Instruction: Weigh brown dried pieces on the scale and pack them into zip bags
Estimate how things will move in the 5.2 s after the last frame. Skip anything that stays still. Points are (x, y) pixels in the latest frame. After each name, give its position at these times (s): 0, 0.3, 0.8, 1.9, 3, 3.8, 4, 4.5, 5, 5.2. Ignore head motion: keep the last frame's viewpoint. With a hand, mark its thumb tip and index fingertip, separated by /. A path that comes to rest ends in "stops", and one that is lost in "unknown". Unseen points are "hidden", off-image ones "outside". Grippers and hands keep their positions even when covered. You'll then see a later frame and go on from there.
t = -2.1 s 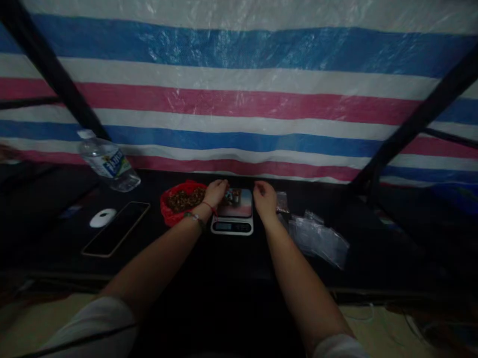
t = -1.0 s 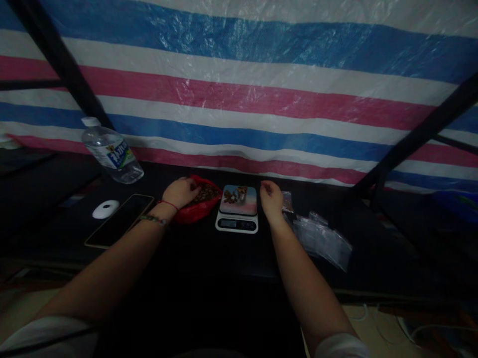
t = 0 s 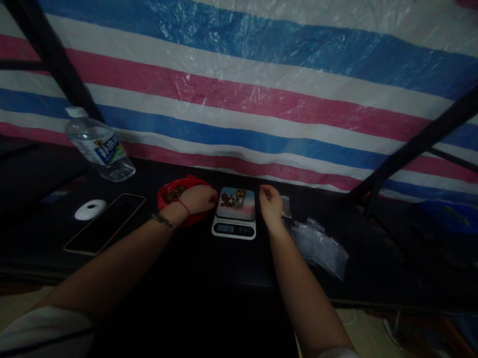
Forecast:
small clear zip bag: hidden hidden hidden (241, 192) (213, 209) (217, 192) (218, 193) (215, 209) (209, 193) (209, 194)
left hand: (214, 202)/(217, 204) (215, 200)/(213, 202) (197, 192)/(197, 194) (211, 204)/(216, 181) (218, 209)/(226, 194) (207, 191)/(210, 179) (209, 198)/(209, 175) (215, 223)/(224, 199) (217, 201)/(214, 183) (218, 201)/(214, 184)
right hand: (263, 191)/(259, 187) (262, 191)/(260, 188) (278, 192)/(275, 190) (247, 205)/(241, 201) (216, 208)/(211, 204) (225, 202)/(219, 201) (222, 204)/(220, 194) (214, 210)/(213, 208) (243, 194)/(253, 178) (239, 202)/(248, 184)

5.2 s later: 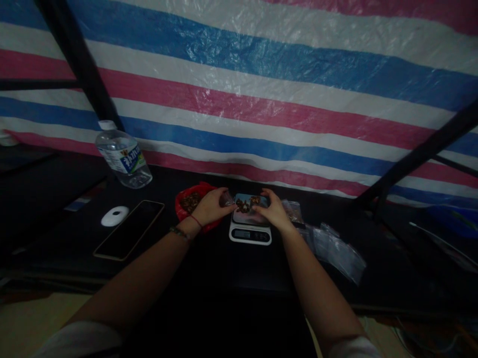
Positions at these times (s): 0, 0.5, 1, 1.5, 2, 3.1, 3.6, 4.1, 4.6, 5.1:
small clear zip bag: (227, 200) (229, 202) (233, 205) (236, 206) (236, 206) (236, 204) (237, 203) (244, 204) (249, 201) (241, 203)
left hand: (235, 207)/(230, 191) (236, 209)/(233, 196) (240, 214)/(238, 199) (241, 215)/(240, 199) (243, 216)/(240, 199) (237, 212)/(239, 202) (242, 213)/(240, 204) (242, 210)/(243, 204) (249, 206)/(250, 198) (243, 212)/(242, 204)
right hand: (254, 207)/(262, 190) (254, 208)/(257, 200) (255, 203)/(258, 194) (249, 209)/(254, 197) (248, 210)/(250, 200) (252, 207)/(253, 189) (262, 207)/(257, 197) (255, 213)/(249, 203) (254, 211)/(252, 199) (262, 208)/(260, 195)

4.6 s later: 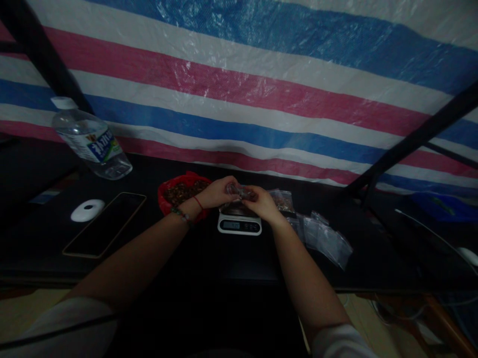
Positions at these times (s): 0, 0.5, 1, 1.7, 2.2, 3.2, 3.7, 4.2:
small clear zip bag: (238, 191) (229, 194) (241, 197) (236, 193) (227, 176) (235, 190) (212, 195) (223, 212)
portion of brown dried pieces: (240, 193) (231, 195) (246, 201) (238, 196) (225, 177) (226, 191) (210, 201) (220, 217)
left hand: (238, 197)/(239, 189) (231, 203)/(231, 195) (238, 202)/(241, 198) (240, 200)/(238, 193) (239, 185)/(234, 176) (239, 196)/(235, 187) (207, 171)/(230, 186) (227, 191)/(237, 215)
right hand: (244, 201)/(242, 190) (252, 199)/(250, 185) (247, 210)/(243, 204) (244, 205)/(240, 195) (245, 194)/(248, 185) (245, 198)/(246, 179) (246, 200)/(244, 187) (235, 211)/(235, 209)

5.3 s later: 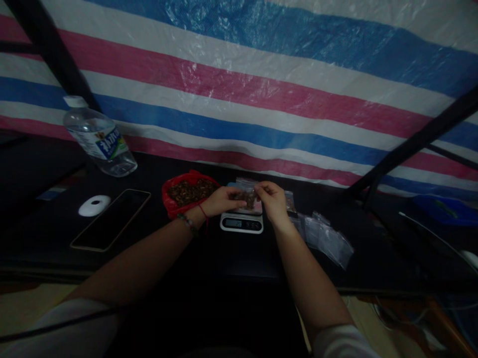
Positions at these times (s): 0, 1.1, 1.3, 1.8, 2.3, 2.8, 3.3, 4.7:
small clear zip bag: (246, 195) (244, 198) (244, 199) (243, 200) (242, 200) (241, 201) (242, 202) (283, 199)
left hand: (248, 205)/(247, 200) (239, 186)/(236, 186) (243, 190)/(240, 190) (243, 191)/(240, 191) (242, 190)/(240, 190) (243, 193)/(241, 193) (243, 193)/(243, 193) (212, 194)/(205, 186)
right hand: (254, 186)/(255, 189) (252, 190)/(252, 190) (250, 192)/(250, 193) (248, 192)/(248, 193) (248, 193)/(248, 193) (247, 194)/(247, 194) (247, 193)/(247, 195) (253, 190)/(256, 178)

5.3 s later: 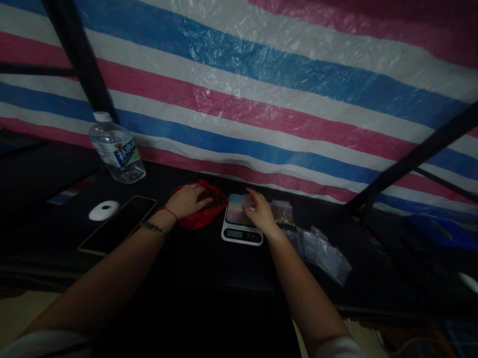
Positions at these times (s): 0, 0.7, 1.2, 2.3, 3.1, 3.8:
clump of brown dried pieces: hidden (205, 201) (205, 198) (206, 190) (210, 200) (211, 195)
left hand: (211, 198)/(207, 195) (201, 208)/(198, 206) (201, 203)/(201, 204) (200, 193)/(205, 187) (202, 207)/(201, 206) (206, 194)/(211, 188)
right hand: (244, 207)/(243, 191) (216, 203)/(208, 199) (208, 205)/(202, 200) (203, 199)/(204, 188) (213, 206)/(205, 196) (207, 203)/(205, 192)

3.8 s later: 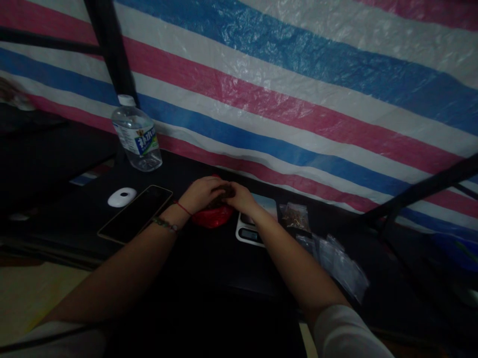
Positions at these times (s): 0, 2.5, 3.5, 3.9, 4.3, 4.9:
clump of brown dried pieces: (228, 192) (261, 203) stops
pinch of brown dried pieces: hidden hidden hidden (213, 189) (239, 199) (253, 213)
right hand: (223, 200)/(222, 188) (286, 210)/(285, 207) stops

